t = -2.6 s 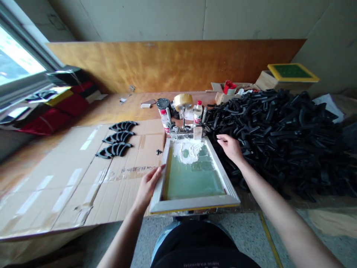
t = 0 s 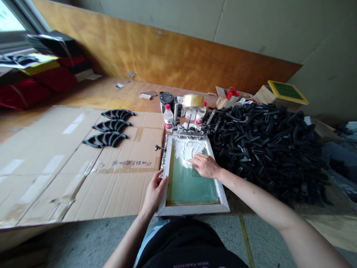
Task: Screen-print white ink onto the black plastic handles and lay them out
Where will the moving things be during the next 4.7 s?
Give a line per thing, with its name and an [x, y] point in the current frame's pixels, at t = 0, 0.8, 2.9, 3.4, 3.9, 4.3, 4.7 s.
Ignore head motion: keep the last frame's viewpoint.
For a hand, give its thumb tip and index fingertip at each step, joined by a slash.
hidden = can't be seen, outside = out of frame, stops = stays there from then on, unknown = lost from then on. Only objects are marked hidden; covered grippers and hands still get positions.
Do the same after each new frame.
screen-printing frame with green mesh: [191, 174] [190, 174] [192, 135] [201, 135] [198, 169] [192, 174] [192, 174]
small ink squeegee: [192, 162] [197, 159] [211, 127] [211, 127] [211, 127] [200, 140] [203, 154]
black plastic handle: hidden hidden [210, 152] [193, 158] hidden hidden hidden
left hand: [167, 176]/[164, 170] [167, 178]/[164, 172] [142, 170]/[138, 174] [161, 135]/[164, 140] [163, 155]/[168, 156] [169, 174]/[165, 167] [169, 174]/[165, 168]
right hand: [194, 165]/[193, 165] [194, 162]/[193, 164] [207, 158]/[207, 159] [189, 164]/[187, 156] [213, 147]/[211, 144] [190, 144]/[190, 140] [194, 159]/[194, 161]

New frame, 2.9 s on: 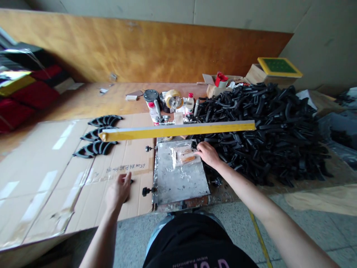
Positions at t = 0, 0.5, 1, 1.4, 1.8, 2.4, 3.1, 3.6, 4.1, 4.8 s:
screen-printing frame with green mesh: [178, 130] [184, 130] [185, 165] [183, 170] [183, 170] [182, 159] [177, 132] [177, 132] [177, 132] [184, 168]
small ink squeegee: [178, 118] [178, 118] [178, 118] [176, 136] [177, 151] [180, 121] stops
black plastic handle: [195, 146] [180, 155] hidden hidden hidden hidden [156, 176] [141, 182] [115, 192] [115, 192]
left hand: [133, 174]/[130, 178] [136, 137]/[143, 141] [142, 157]/[152, 157] [159, 174]/[157, 167] [159, 174]/[157, 168] [140, 153]/[150, 151] [156, 174]/[160, 178] unknown
right hand: [198, 151]/[198, 152] [181, 160]/[178, 153] [203, 139]/[201, 136] [179, 140]/[178, 136] [183, 155]/[184, 156] [197, 120]/[196, 114] [180, 173]/[179, 172] [219, 159]/[214, 150] [187, 158]/[188, 154] [206, 138]/[203, 136]

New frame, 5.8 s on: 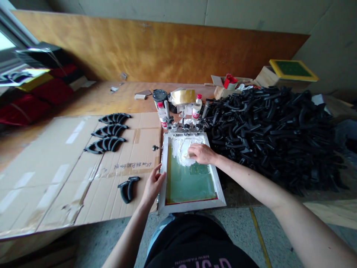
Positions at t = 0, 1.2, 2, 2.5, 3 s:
screen-printing frame with green mesh: [191, 171] [179, 133] [191, 130] [191, 173] hidden
small ink squeegee: [190, 154] [189, 119] [189, 119] [189, 119] [189, 156]
right hand: [188, 157]/[187, 156] [220, 161]/[218, 158] [189, 161]/[188, 155] unknown

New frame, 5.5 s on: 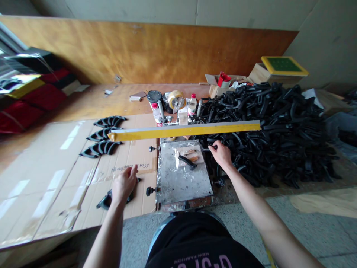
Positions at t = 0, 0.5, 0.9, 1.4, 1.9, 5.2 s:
screen-printing frame with green mesh: [184, 130] [184, 130] [184, 130] [188, 161] [187, 169] [188, 171]
small ink squeegee: [183, 117] [183, 117] [183, 117] [183, 117] [182, 144] [181, 124]
black plastic handle: [212, 147] [186, 156] [98, 206] stops
left hand: [141, 166]/[141, 173] [168, 175]/[166, 184] [162, 169]/[162, 174] [143, 154]/[155, 154] [163, 174]/[160, 167] [160, 170]/[157, 162]
right hand: [209, 147]/[212, 147] [189, 153]/[193, 150] [189, 171]/[188, 170] [222, 138]/[219, 136] [186, 146]/[184, 147] [201, 133]/[202, 121]

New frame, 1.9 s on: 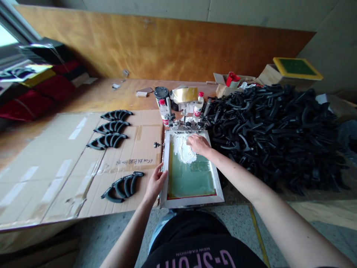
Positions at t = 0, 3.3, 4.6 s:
screen-printing frame with green mesh: [191, 167] [191, 169] [194, 159]
small ink squeegee: [190, 142] [188, 121] [188, 121]
left hand: [168, 171]/[164, 164] [166, 166]/[162, 159] [153, 145]/[162, 147]
right hand: [191, 145]/[189, 145] [207, 133]/[210, 120] [209, 123]/[208, 118]

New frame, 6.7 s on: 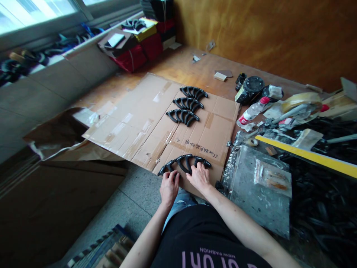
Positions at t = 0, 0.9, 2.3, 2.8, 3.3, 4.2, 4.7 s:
black plastic handle: [192, 163] [193, 161] [190, 159] [187, 134] [191, 138] stops
black plastic handle: [184, 164] [187, 162] [184, 156] [182, 131] [186, 136] stops
black plastic handle: [176, 165] [176, 165] [178, 154] [177, 128] [182, 134] stops
black plastic handle: [170, 167] [172, 165] [172, 153] [172, 128] [177, 134] stops
black plastic handle: [162, 170] [164, 169] [165, 154] [165, 128] [171, 134] stops
black plastic handle: hidden hidden hidden hidden hidden [336, 196] [270, 174]
left hand: [178, 175]/[177, 171] [178, 172]/[176, 168] [188, 166]/[181, 158] [186, 137]/[178, 133] [200, 164]/[189, 157] [201, 172]/[195, 170] [224, 176]/[218, 172]
right hand: [187, 173]/[191, 170] [186, 170]/[192, 167] [190, 166]/[189, 161] [217, 172]/[215, 165] [327, 222]/[314, 211] [330, 200]/[327, 191] [268, 175]/[264, 166]

